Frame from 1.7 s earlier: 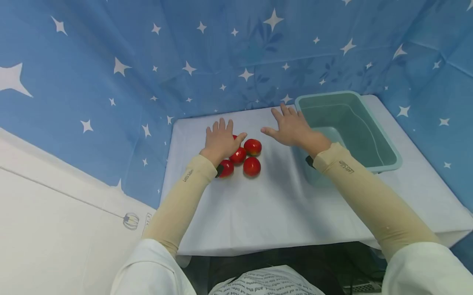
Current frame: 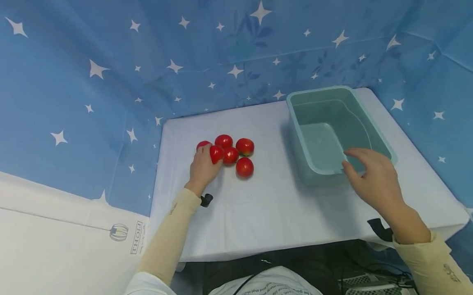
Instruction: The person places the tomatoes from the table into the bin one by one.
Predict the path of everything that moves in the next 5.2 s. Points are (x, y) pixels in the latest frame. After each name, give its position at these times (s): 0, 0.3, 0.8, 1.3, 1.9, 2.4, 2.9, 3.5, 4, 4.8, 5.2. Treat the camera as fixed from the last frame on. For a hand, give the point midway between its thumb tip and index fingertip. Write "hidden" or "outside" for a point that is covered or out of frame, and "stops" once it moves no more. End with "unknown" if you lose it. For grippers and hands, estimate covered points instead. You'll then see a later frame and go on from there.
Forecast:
red tomato: (216, 154) (236, 143) (272, 128) (304, 122) (319, 121) (333, 131) (345, 131) (313, 126) stops
red tomato: (245, 167) (245, 167) (245, 167) (245, 167) (245, 167) (245, 167) (245, 167) (245, 167) (245, 167) (248, 168) (253, 159)
left hand: (220, 155) (240, 144) (274, 130) (301, 124) (314, 122) (326, 131) (336, 131) (310, 127) (253, 136) (254, 169) (258, 160)
right hand: (347, 158) (359, 175) (359, 179) (355, 176) stops

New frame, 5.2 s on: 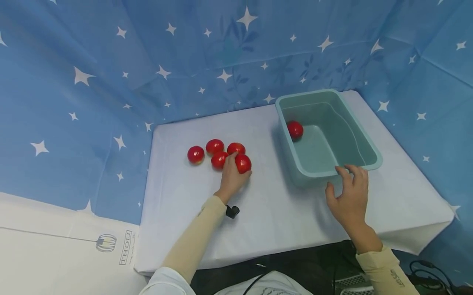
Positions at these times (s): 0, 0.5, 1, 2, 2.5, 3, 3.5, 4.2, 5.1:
red tomato: (242, 163) (264, 145) (295, 131) (311, 168) stops
left hand: (248, 163) (270, 145) (300, 130) (321, 135) (313, 134) (251, 134) (228, 151) (226, 160) (225, 152)

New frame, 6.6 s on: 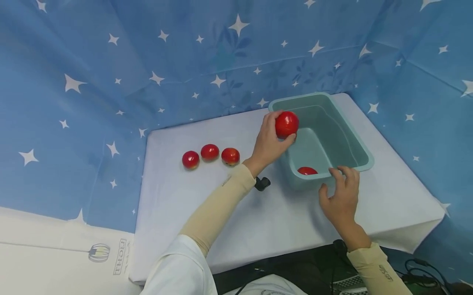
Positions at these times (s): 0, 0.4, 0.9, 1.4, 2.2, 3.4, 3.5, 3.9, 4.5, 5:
red tomato: (287, 125) (299, 130) (300, 134) (299, 138) stops
red tomato with yellow-green patch: (231, 157) (231, 157) (231, 157) (231, 157) (231, 157) (229, 154) (229, 155) (228, 158) (226, 158) (234, 146)
left hand: (293, 124) (305, 128) (309, 132) (310, 131) (278, 125) (236, 152) (235, 153) (233, 156) (233, 156) (241, 143)

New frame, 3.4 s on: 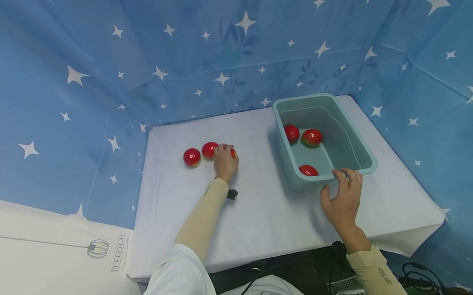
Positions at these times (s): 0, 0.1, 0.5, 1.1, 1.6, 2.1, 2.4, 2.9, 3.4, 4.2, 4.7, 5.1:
red tomato with yellow-green patch: (232, 153) (232, 154) (231, 157) (230, 157) (239, 145) (257, 125) (275, 124) (303, 132) (305, 136) (298, 156) stops
left hand: (238, 151) (238, 152) (235, 155) (235, 155) (244, 142) (264, 123) (283, 121) (311, 129) (313, 134) (309, 134) (272, 135) (239, 144)

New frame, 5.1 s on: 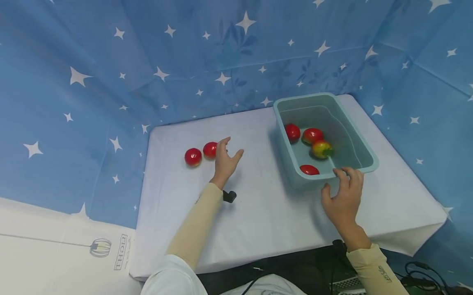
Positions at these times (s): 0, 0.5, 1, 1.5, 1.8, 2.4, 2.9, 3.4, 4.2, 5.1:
red tomato: (193, 157) (193, 157) (194, 156) (193, 156) (192, 157) (190, 151) (204, 139) (224, 135) (270, 130) (321, 137)
left hand: (240, 143) (208, 147) (197, 154) (196, 155) (196, 157) (194, 150) (209, 139) (229, 134) (275, 129) (325, 137)

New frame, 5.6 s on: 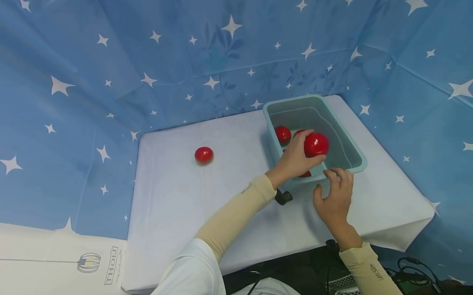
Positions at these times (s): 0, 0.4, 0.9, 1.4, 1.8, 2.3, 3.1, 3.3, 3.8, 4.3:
red tomato: (316, 145) (306, 161) stops
left hand: (324, 145) (320, 141) (294, 135) (258, 136) (236, 138) (215, 146) (208, 154) (209, 155) (212, 153) (213, 146)

